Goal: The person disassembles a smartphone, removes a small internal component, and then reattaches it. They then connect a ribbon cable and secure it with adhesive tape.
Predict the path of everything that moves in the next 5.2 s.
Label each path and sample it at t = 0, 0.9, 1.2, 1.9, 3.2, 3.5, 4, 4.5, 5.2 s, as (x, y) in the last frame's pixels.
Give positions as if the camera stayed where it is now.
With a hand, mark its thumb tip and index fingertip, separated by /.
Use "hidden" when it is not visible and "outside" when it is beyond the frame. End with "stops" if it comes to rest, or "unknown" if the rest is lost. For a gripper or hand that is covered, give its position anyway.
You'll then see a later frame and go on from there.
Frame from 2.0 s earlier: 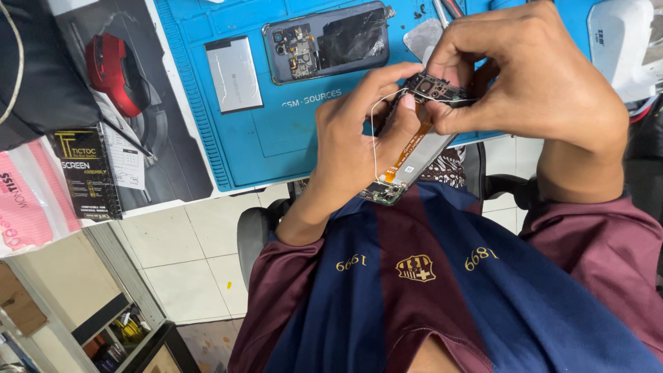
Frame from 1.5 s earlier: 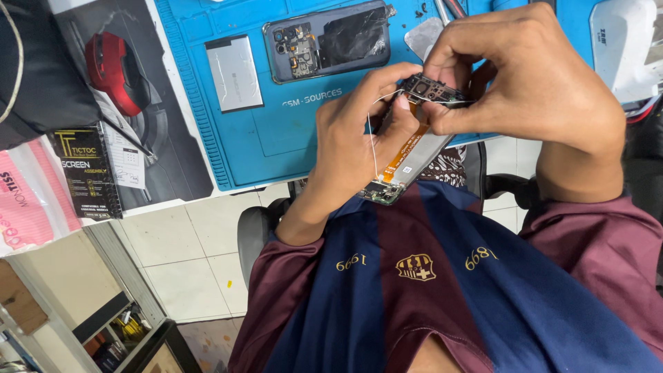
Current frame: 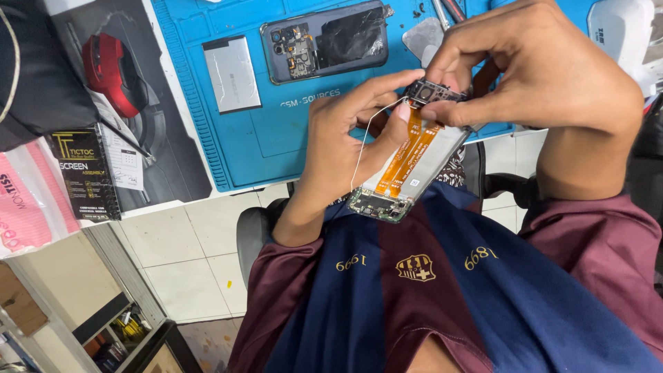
opened phone chassis with orange ribbon cables: (410, 159) (417, 154) (418, 153) (421, 155) (414, 135) (408, 125) (406, 111) (392, 105) (391, 100)
small black circuit board with camera module: (436, 93) (436, 89) (437, 86) (438, 89) (427, 64) (423, 57) (414, 43) (399, 46) (396, 44)
left hand: (406, 107)/(414, 68) (402, 102)/(407, 64) (405, 102)/(407, 64) (405, 101)/(411, 66) (403, 90)/(388, 80) (398, 82)/(382, 77) (387, 69)/(386, 55) (374, 60)/(370, 46) (372, 58)/(368, 45)
right hand: (435, 116)/(431, 88) (450, 77)/(432, 63) (449, 72)/(434, 59) (449, 74)/(433, 58) (426, 74)/(432, 41) (430, 61)/(439, 48) (420, 46)/(434, 32) (400, 47)/(411, 39) (402, 49)/(412, 38)

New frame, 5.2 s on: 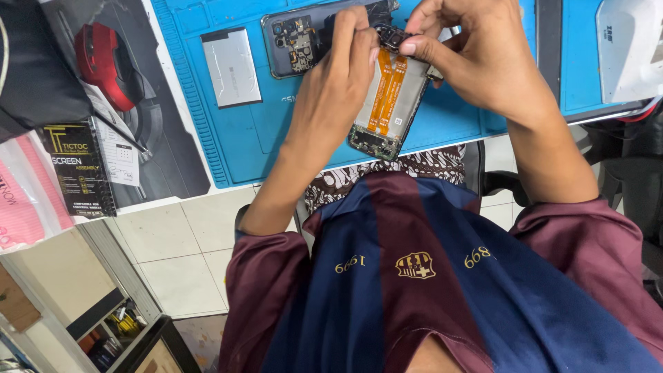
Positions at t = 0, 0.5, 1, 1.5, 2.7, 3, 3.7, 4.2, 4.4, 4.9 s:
small black circuit board with camera module: (398, 38) (398, 39) (401, 42) (409, 39) (407, 35) (407, 32) (412, 17) (432, 16) (434, 18) (427, 20)
left hand: (372, 52)/(369, 39) (366, 48)/(361, 39) (380, 65)/(386, 50) (369, 57)/(375, 42) (373, 57)/(385, 40) (378, 47)/(382, 36) (384, 48)/(382, 43) (394, 60)/(387, 51) (395, 61)/(385, 56) (400, 64)/(388, 61)
right hand: (404, 43)/(414, 32) (407, 41)/(417, 28) (408, 42)/(419, 32) (409, 41)/(420, 29) (408, 35)/(415, 24) (406, 32)/(414, 27) (416, 7)/(417, 21) outside/(431, 3) (423, 26)/(425, 8) (428, 45)/(429, 27)

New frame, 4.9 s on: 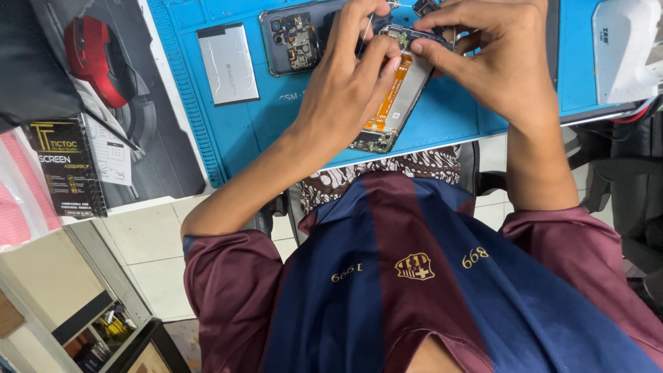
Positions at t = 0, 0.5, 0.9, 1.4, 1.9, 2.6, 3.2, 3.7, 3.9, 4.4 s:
left hand: (395, 60)/(383, 57) (402, 62)/(391, 54) (401, 61)/(390, 58) (403, 63)/(393, 57) (411, 63)/(394, 54) (406, 74)/(398, 61) (406, 77)/(401, 68) (400, 78)/(400, 68) (401, 77)/(397, 70) (400, 77)/(400, 64)

